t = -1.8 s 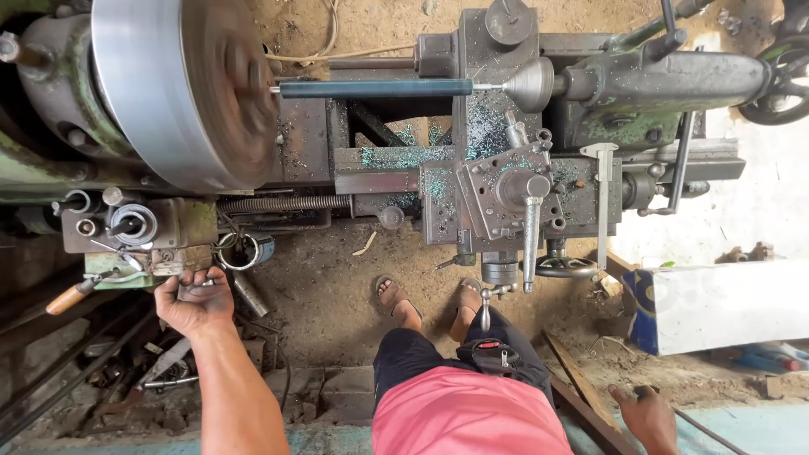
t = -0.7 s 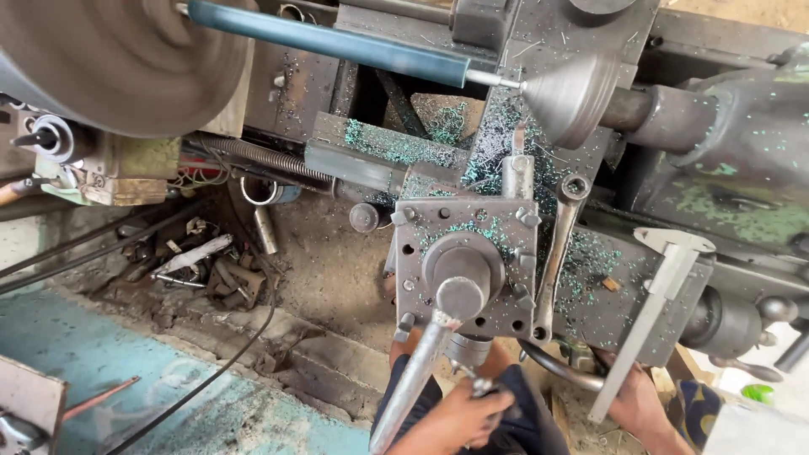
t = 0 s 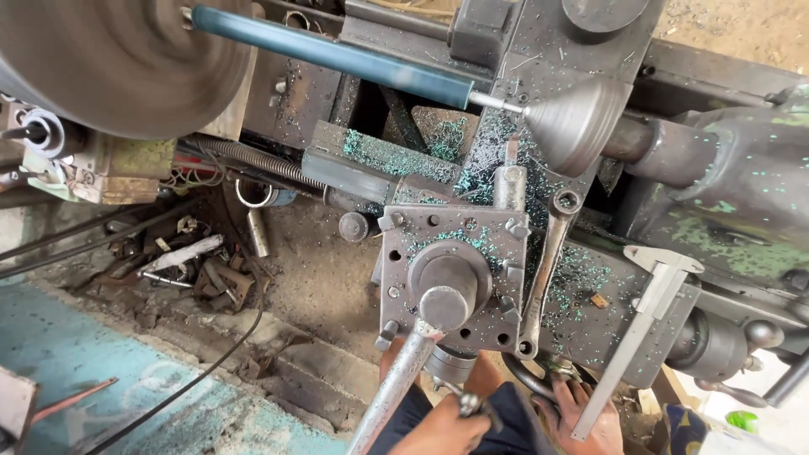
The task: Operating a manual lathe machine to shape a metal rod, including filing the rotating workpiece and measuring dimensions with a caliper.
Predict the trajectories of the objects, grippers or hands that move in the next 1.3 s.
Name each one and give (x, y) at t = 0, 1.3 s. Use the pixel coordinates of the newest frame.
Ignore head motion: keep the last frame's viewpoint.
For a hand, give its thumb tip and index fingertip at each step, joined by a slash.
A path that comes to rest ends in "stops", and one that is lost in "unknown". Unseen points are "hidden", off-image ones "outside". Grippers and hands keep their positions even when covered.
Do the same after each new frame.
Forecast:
left hand: (482, 410)/(478, 406) (480, 371)/(465, 362)
right hand: (537, 398)/(552, 373) (544, 396)/(573, 361)

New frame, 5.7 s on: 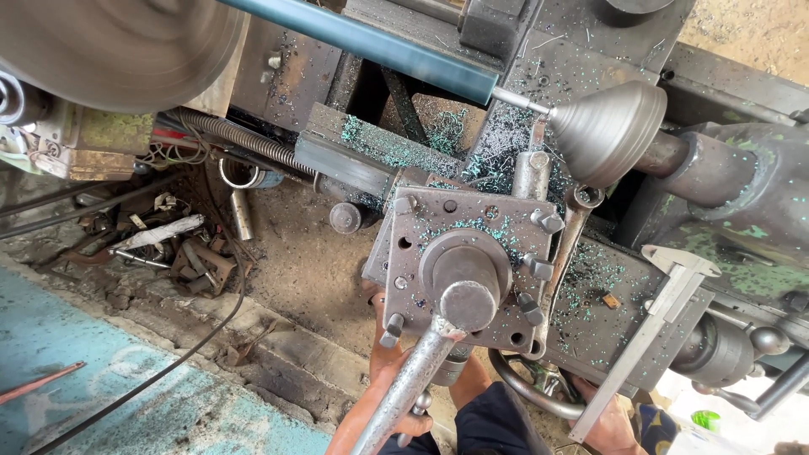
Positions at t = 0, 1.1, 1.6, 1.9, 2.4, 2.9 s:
small silver cross-slide crank: (418, 403) (415, 394) (419, 394) (418, 394) (423, 401) (432, 381)
left hand: (434, 414)/(428, 349) (443, 432)/(451, 359) (440, 432)/(447, 358) (439, 434)/(445, 357) (437, 429)/(447, 369) (431, 397)/(428, 412)
right hand: outside/(575, 426) (532, 405)/(565, 363) (534, 404)/(567, 361) (532, 403)/(566, 365) (542, 406)/(577, 367) (538, 438)/(613, 436)

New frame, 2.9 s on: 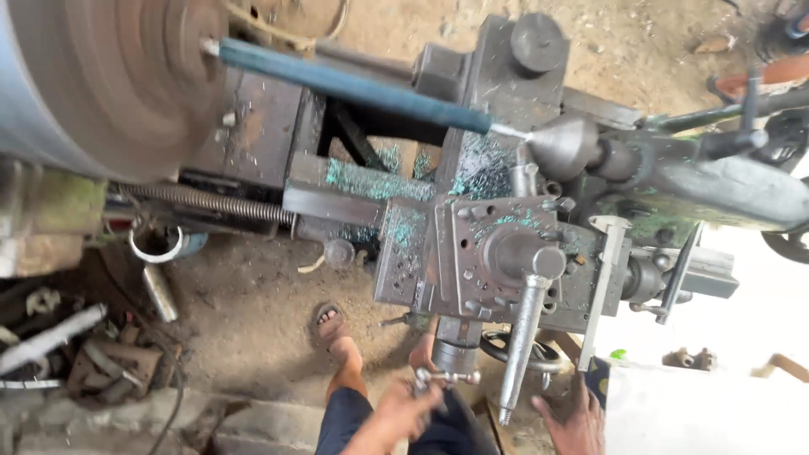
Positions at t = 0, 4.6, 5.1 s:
small silver cross-slide crank: (442, 378) (494, 385) (494, 385)
left hand: (446, 392)/(447, 407) outside outside

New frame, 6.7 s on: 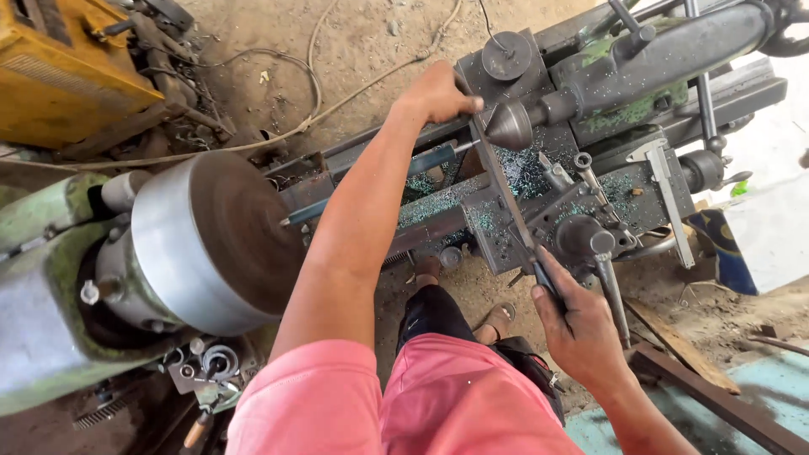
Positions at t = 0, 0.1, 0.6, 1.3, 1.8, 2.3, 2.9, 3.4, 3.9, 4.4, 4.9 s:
flat metal hand file: (508, 202) (505, 199) (500, 191) (703, 123) (503, 175) (498, 184) (502, 199) (494, 183) (512, 211) stops
left hand: (482, 105)/(457, 103) (479, 115)/(464, 109) (473, 113)/(459, 103) (404, 16)/outside (488, 98)/(478, 100) (479, 117)/(471, 116) (467, 135)/(470, 132) (462, 124)/(444, 103) (471, 147)/(461, 128) (469, 148)/(447, 115) (473, 147)/(451, 116)
right hand: (538, 293)/(537, 250) (536, 292)/(537, 250) (535, 275)/(536, 242) (727, 216)/(712, 201) (548, 270)/(547, 237) (536, 268)/(545, 236) (544, 311)/(542, 264) (532, 296)/(524, 245) (562, 328)/(550, 274) (568, 331)/(550, 274) (563, 348)/(551, 286)

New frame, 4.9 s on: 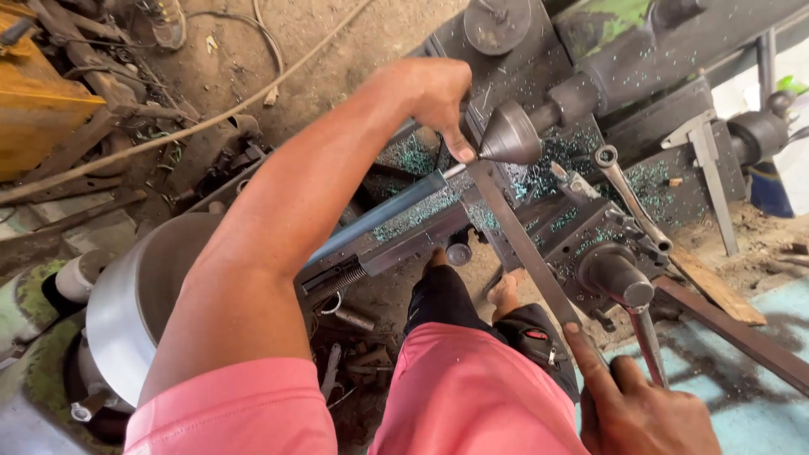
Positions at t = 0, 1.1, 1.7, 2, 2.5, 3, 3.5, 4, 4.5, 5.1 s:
flat metal hand file: (523, 243) (505, 198) (517, 226) (516, 237) (498, 204) (497, 201) (504, 208) (508, 227) (508, 213) (506, 222)
left hand: (468, 164)/(436, 127) (452, 123)/(454, 110) (466, 144)/(460, 141) (465, 157)/(444, 139) (454, 131)/(441, 97) (450, 132)/(429, 102) (455, 142)/(431, 109) (461, 151)/(425, 119) (456, 139)/(441, 112) (459, 147)/(450, 133)
right hand: (590, 389)/(574, 325) (562, 335)/(552, 282) (583, 362)/(582, 304) (571, 365)/(566, 307) (561, 343)/(546, 275) (571, 350)/(549, 276) (568, 359)/(558, 285) (572, 373)/(563, 301) (567, 345)/(554, 281) (564, 345)/(557, 290)

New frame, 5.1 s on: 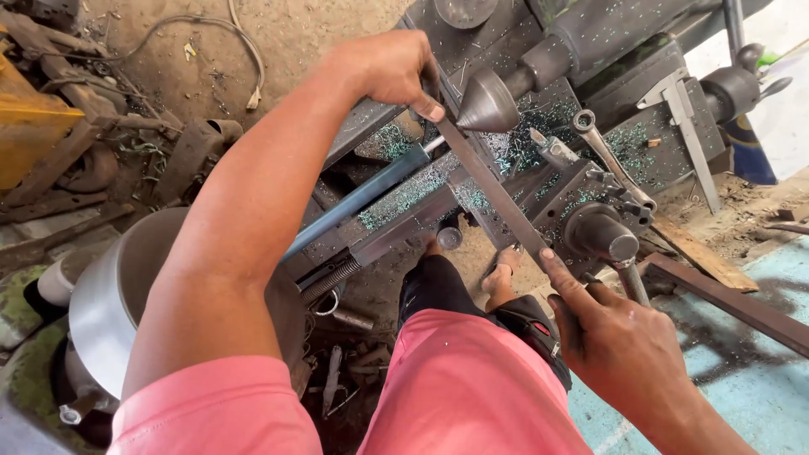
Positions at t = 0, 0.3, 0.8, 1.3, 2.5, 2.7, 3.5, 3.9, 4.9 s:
flat metal hand file: (490, 188) (500, 203) (477, 188) (469, 206) (444, 153) (465, 192) (455, 167) (445, 165) (443, 168)
left hand: (439, 118)/(429, 106) (445, 127)/(428, 92) (427, 114)/(414, 98) (420, 131)/(416, 81) (398, 93)/(384, 77) (411, 124)/(394, 102) (412, 96)/(405, 67) (394, 97)/(387, 77) (395, 98)/(383, 81)
right hand: (557, 306)/(546, 252) (567, 327)/(551, 266) (536, 309)/(523, 259) (532, 329)/(514, 274) (505, 272)/(480, 217) (531, 322)/(506, 263) (508, 279)/(491, 230) (505, 274)/(481, 227) (501, 273)/(479, 226)

